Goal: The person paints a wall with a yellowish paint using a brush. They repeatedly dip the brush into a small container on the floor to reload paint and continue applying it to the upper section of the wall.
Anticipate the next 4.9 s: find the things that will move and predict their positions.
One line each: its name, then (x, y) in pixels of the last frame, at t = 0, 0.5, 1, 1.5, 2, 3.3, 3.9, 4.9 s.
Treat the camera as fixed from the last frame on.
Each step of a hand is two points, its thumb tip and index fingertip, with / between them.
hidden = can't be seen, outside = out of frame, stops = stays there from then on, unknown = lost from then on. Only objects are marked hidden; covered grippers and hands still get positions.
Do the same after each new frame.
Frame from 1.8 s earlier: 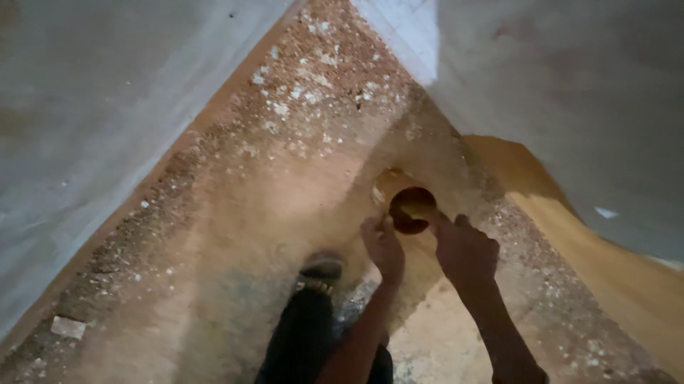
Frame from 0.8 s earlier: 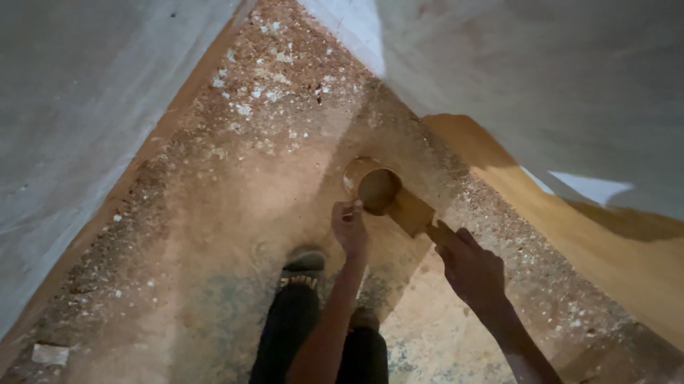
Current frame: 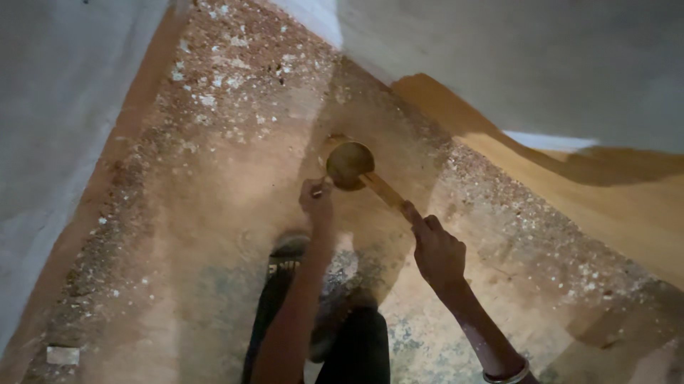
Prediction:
wide paintbrush: (387, 193) (375, 188) (393, 207) (380, 199) (384, 206) (629, 231) (523, 196) (603, 214)
small paint can: (348, 163) (355, 167) (355, 169) (353, 167) (342, 177) (423, 230) stops
left hand: (329, 182)/(325, 188) (331, 181)/(324, 189) (325, 185)/(321, 189) (324, 179)/(315, 185) (318, 183)/(313, 186) (536, 119)/(614, 115) (564, 96)/(651, 131) (550, 114)/(652, 135)
right hand: (415, 232)/(408, 206) (403, 229)/(388, 200) (415, 246)/(409, 219) (391, 231)/(390, 215) (390, 239)/(393, 223) (587, 275)/(573, 255) (509, 218)/(499, 211) (570, 258)/(564, 242)

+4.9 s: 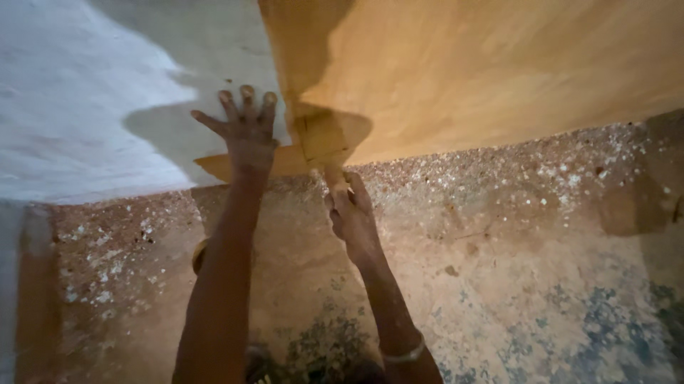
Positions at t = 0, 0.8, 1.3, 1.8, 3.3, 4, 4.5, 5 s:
wide paintbrush: (325, 147) (325, 143) (315, 179) (335, 116) (347, 103) (334, 137) (324, 194) (352, 124)
left hand: (275, 119)/(271, 95) (246, 111)/(281, 93) (250, 99)/(280, 83) (242, 113)/(281, 89) (241, 115)/(278, 96) (261, 118)/(281, 97) (263, 130)/(286, 97) (275, 132)/(283, 100)
right hand: (337, 189)/(334, 181) (333, 191)/(335, 182) (323, 206)/(322, 199) (344, 177)/(346, 166) (356, 166)/(351, 155) (347, 198)/(349, 184) (330, 217)/(331, 217) (365, 203)/(363, 187)

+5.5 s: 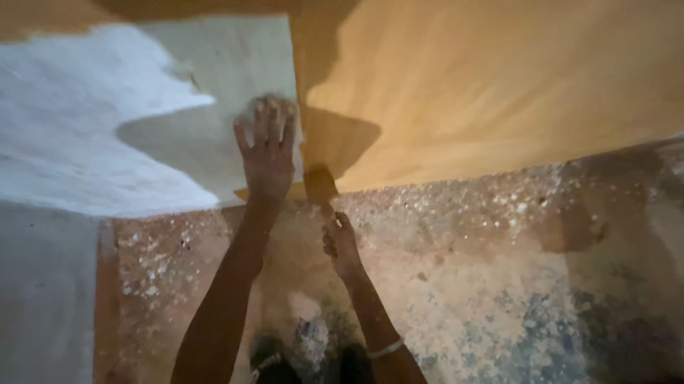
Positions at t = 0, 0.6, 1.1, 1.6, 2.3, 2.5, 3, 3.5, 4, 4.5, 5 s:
wide paintbrush: (322, 189) (322, 202) (328, 139) (337, 109) (324, 118) (325, 76) (321, 111) (318, 183) (338, 98) (339, 103) (312, 180)
left hand: (272, 144)/(288, 110) (278, 142)/(285, 112) (275, 148)/(279, 116) (275, 125)/(271, 83) (269, 110)/(266, 69) (269, 107)/(266, 68) (269, 108)/(266, 72) (273, 126)/(264, 71) (268, 111)/(266, 73) (269, 117)/(268, 74) (277, 126)/(272, 75)
right hand: (330, 216)/(330, 213) (326, 222)/(326, 217) (339, 201)/(341, 184) (356, 188)/(352, 179) (335, 184)/(337, 168) (339, 158)/(335, 148) (348, 174)/(335, 169) (323, 194)/(325, 198) (359, 160)/(345, 155) (351, 172)/(353, 153) (323, 202)/(321, 198)

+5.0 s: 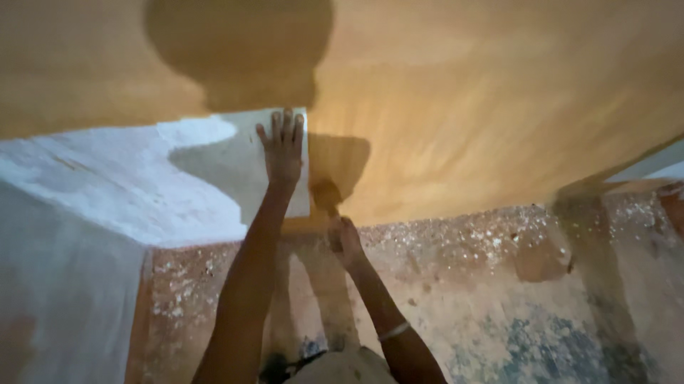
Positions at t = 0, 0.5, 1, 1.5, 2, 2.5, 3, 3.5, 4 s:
wide paintbrush: (327, 199) (331, 146) (338, 132) (325, 208) (331, 143) (331, 170) (335, 208) (344, 124) (338, 154)
left hand: (300, 157)/(299, 118) (298, 149)/(299, 119) (298, 148)/(297, 116) (295, 149)/(298, 118) (299, 153)/(299, 119) (298, 155)/(299, 117) (295, 148)/(297, 120) (291, 143)/(297, 116) (300, 156)/(298, 122)
right hand: (336, 217)/(333, 215) (348, 185)/(337, 186) (350, 180)/(344, 173) (331, 219)/(332, 224) (341, 189)/(341, 181) (344, 201)/(344, 191) (346, 222)/(342, 228) (358, 180)/(354, 181) (347, 197)/(348, 189)

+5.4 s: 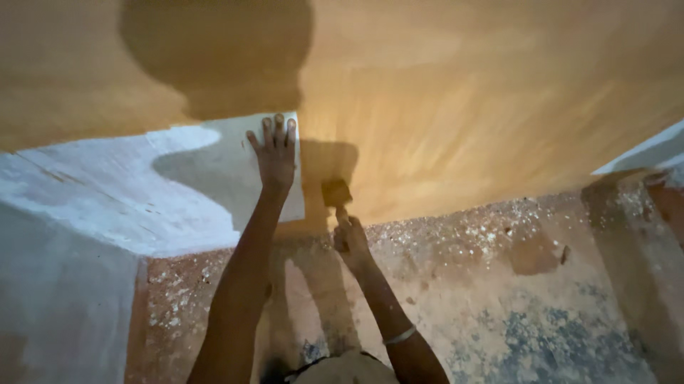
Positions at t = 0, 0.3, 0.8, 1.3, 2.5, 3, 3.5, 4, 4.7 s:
wide paintbrush: (337, 196) (344, 106) (333, 186) (345, 161) (344, 142) (334, 195) (326, 113) (333, 154) (338, 161)
right hand: (342, 207)/(340, 211) (357, 172)/(353, 167) (350, 203)/(344, 209) (358, 193)/(347, 193) (362, 187)/(352, 179) (342, 210)/(342, 212) (340, 176)/(339, 170) (340, 193)/(343, 183) (348, 194)/(344, 186)

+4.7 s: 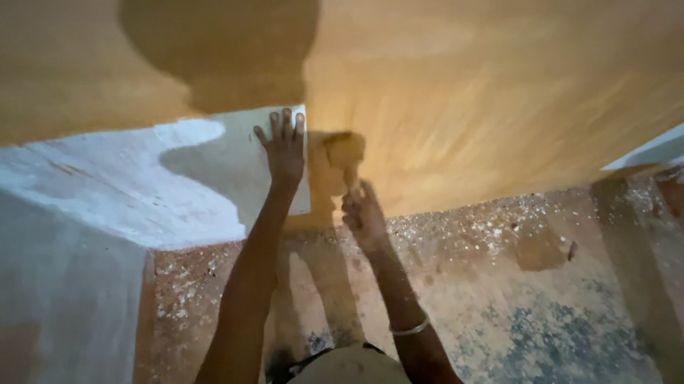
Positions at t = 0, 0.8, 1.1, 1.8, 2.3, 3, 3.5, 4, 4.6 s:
wide paintbrush: (345, 156) (352, 125) (360, 105) (370, 96) (353, 147) (349, 159) (337, 179) (342, 89) (344, 138)
left hand: (294, 141)/(299, 115) (293, 141)/(297, 114) (293, 145)/(299, 117) (295, 143)/(297, 118) (296, 146)/(298, 119) (293, 145)/(296, 116) (293, 136)/(295, 101) (295, 77)/(276, 35) (295, 89)/(285, 52)
right hand: (355, 189)/(352, 181) (365, 180)/(363, 168) (368, 159)/(363, 151) (377, 163)/(374, 162) (368, 182)/(366, 181) (366, 186)/(361, 190) (349, 193)/(343, 200) (360, 153)/(351, 157) (362, 178)/(358, 170)

